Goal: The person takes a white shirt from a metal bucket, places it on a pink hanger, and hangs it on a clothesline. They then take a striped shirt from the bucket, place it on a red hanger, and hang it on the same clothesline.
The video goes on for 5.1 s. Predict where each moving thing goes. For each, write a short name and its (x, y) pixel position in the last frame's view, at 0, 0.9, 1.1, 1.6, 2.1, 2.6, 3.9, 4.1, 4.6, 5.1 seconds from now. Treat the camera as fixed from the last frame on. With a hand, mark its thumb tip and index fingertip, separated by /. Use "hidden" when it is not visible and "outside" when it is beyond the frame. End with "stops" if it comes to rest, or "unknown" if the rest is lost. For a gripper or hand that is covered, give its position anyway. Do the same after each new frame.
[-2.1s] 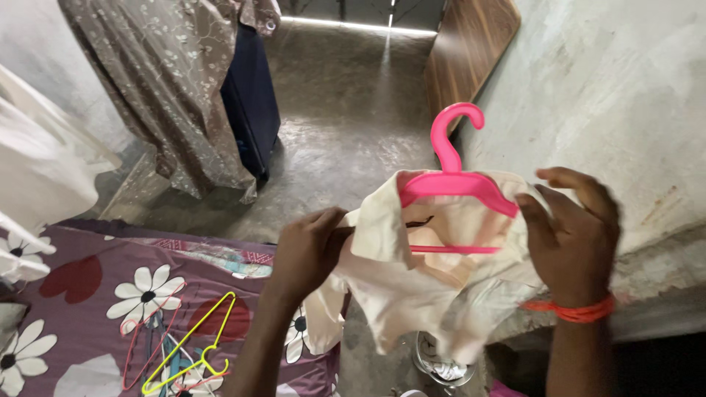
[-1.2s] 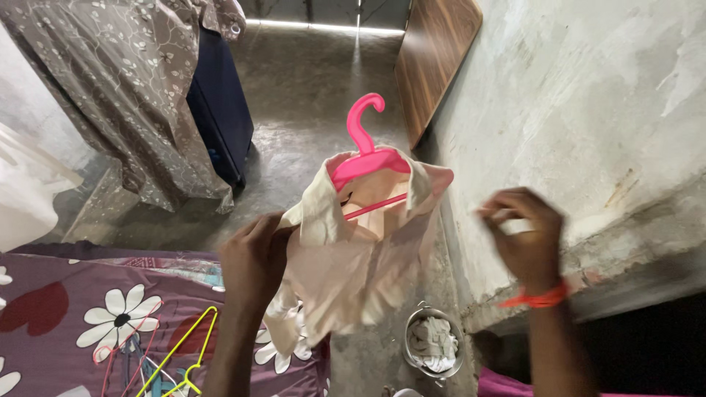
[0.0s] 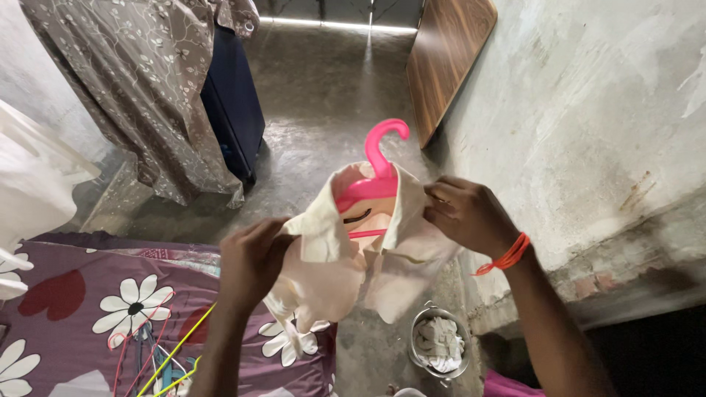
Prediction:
cream-white collared shirt: (364, 254) (382, 254) (382, 252) (378, 250) (363, 232) (357, 225) (369, 221) (371, 222) (359, 275) (358, 278)
thick pink plastic hanger: (381, 185) (408, 179) (400, 174) (383, 160) (363, 138) (348, 116) (373, 110) (351, 124) (320, 209) (316, 214)
left hand: (291, 239)/(286, 222) (355, 207)/(347, 179) (365, 210)/(334, 139) (361, 199)/(326, 188) (347, 183)/(307, 180) (338, 162)/(307, 149) (356, 161)/(337, 150) (341, 176)/(347, 180) (319, 284)/(341, 264) (312, 273)/(348, 268)
right hand: (425, 211)/(426, 194) (468, 203)/(467, 203) (456, 201)/(464, 200) (448, 209)/(462, 189) (390, 216)/(404, 207) (384, 209)/(393, 208) (385, 218)/(403, 210) (394, 224)/(407, 215) (390, 274)/(397, 263) (393, 262)/(393, 248)

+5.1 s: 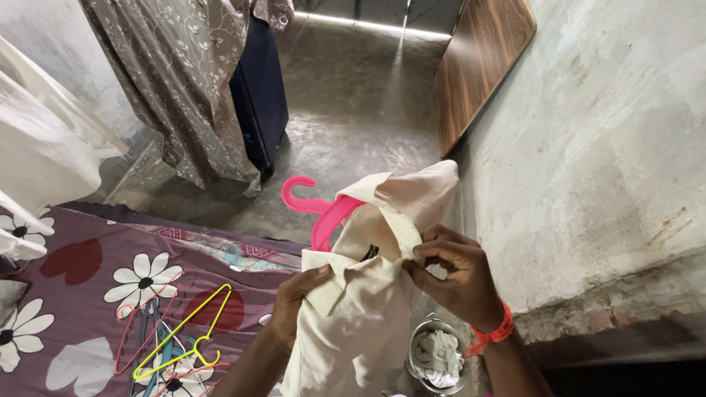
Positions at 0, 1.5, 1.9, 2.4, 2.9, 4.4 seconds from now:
cream-white collared shirt: (370, 281) (365, 271) (366, 271) (366, 276) (380, 280) (399, 257)
thick pink plastic hanger: (334, 213) (337, 205) (339, 199) (343, 196) (373, 198) (428, 162)
left hand: (324, 271)/(360, 271) (322, 256)/(358, 255) (327, 255)/(357, 254) (343, 259)/(353, 249) (378, 267)/(386, 255) (343, 213)/(336, 171)
right hand: (407, 269)/(409, 255) (404, 281)/(407, 271) (414, 264)/(414, 253) (422, 255)/(422, 249) (426, 250)/(428, 242) (487, 199)/(491, 186)

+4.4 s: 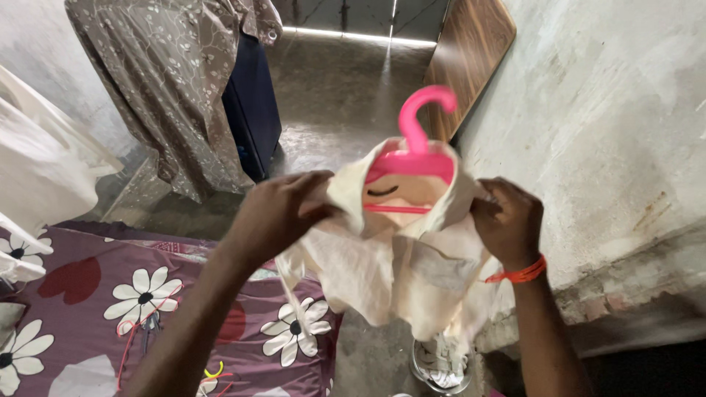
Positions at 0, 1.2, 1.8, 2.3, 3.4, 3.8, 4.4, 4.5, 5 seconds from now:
cream-white collared shirt: (392, 254) (358, 225) (342, 234) (356, 234) (325, 237) (313, 225) (270, 240) (259, 233) (194, 204)
thick pink plastic hanger: (416, 162) (388, 124) (370, 145) (371, 114) (343, 137) (281, 95) (217, 89) (207, 85) (103, 67)
left hand: (336, 214)/(329, 173) (290, 161)/(285, 136) (260, 164)/(261, 136) (257, 168)/(254, 138) (193, 189)/(186, 165) (147, 205)/(131, 189) (71, 223)/(66, 213) (58, 224)/(53, 212) outside
right hand: (474, 195)/(477, 183) (472, 169)/(470, 145) (468, 190)/(454, 185) (478, 161)/(481, 146) (427, 143)/(425, 127) (402, 101)/(398, 92) (334, 142)/(333, 104) (322, 136)/(323, 100) (241, 100)/(235, 67)

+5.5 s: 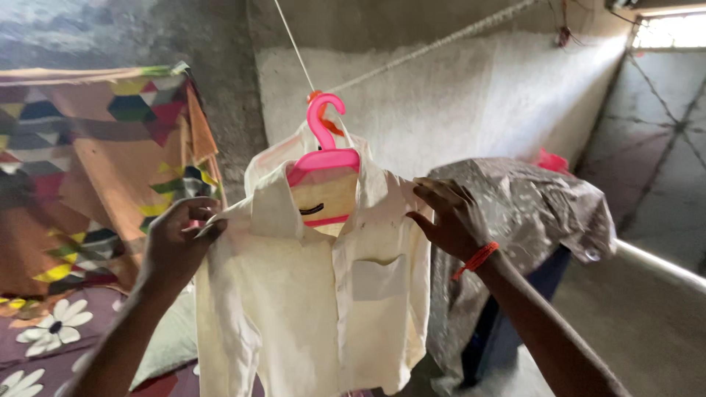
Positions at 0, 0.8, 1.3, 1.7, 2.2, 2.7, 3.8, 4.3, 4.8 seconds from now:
cream-white collared shirt: (325, 287) (333, 241) (340, 249) (346, 261) (343, 266) (342, 257) (352, 264) (344, 266) (350, 267)
thick pink plastic hanger: (329, 159) (328, 118) (333, 146) (335, 152) (335, 161) (340, 154) stops
left hand: (224, 224)/(217, 205) (254, 161)/(246, 151) (267, 192)/(258, 184) (271, 193)/(265, 190) (317, 157)/(300, 179) (322, 157)/(316, 155) (322, 188)/(331, 168) (334, 180)/(329, 170) (336, 186)/(329, 169)
right hand: (410, 214)/(416, 187) (391, 168)/(396, 149) (393, 186)/(397, 168) (392, 191)/(396, 167) (366, 155)/(367, 155) (350, 158)/(355, 150) (366, 163)/(364, 156) (362, 188)/(355, 159) (358, 185)/(357, 156)

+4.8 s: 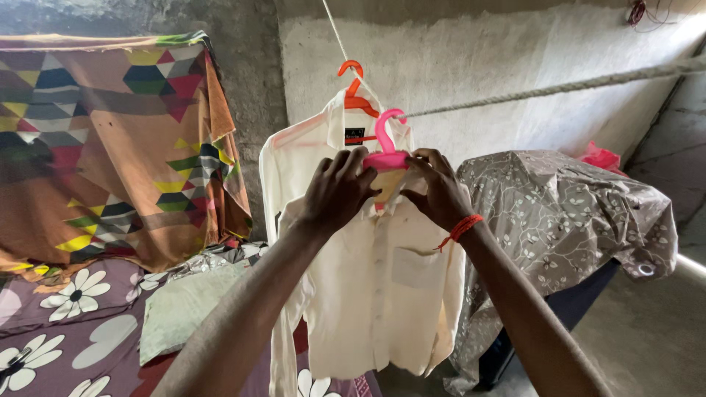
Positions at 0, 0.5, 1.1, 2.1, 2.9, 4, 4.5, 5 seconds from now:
cream-white collared shirt: (375, 276) (372, 243) (364, 219) (361, 273) (361, 273) (361, 273) (361, 273) hidden
thick pink plastic hanger: (387, 160) (369, 142) (369, 142) hidden hidden hidden hidden hidden
left hand: (376, 195)/(369, 173) (348, 267)/(354, 227) (352, 314)/(342, 270) outside outside outside outside outside
right hand: (403, 193)/(406, 158) (381, 257)/(389, 221) (358, 306)/(354, 269) outside outside outside outside unknown

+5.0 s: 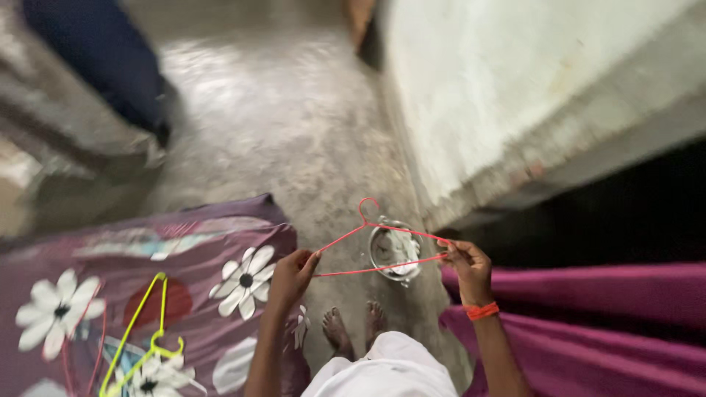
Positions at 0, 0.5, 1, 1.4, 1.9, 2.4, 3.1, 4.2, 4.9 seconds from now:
thin red hanger: (375, 248) (433, 258) (448, 241) (418, 249) (399, 240) (392, 244) (396, 240) (350, 296) (514, 194)
crumpled white garment: (397, 251) (397, 251) (397, 251) (397, 251) (390, 251) (390, 254) (389, 244) (427, 215) (457, 199)
left hand: (318, 255)/(313, 261) (366, 254)/(358, 268) (378, 265)/(373, 282) (369, 266)/(369, 278) (365, 254)/(364, 259) (361, 259)/(359, 263) (360, 258)/(358, 263) (349, 258)/(365, 269) (416, 164)/(419, 166)
right hand: (453, 249)/(449, 246) (499, 274)/(496, 270) (476, 263)/(468, 267) (406, 279)/(406, 279) (389, 261)/(390, 259) (387, 259)/(386, 254) (396, 257)/(399, 259) (466, 180)/(460, 179) (538, 147)/(532, 161)

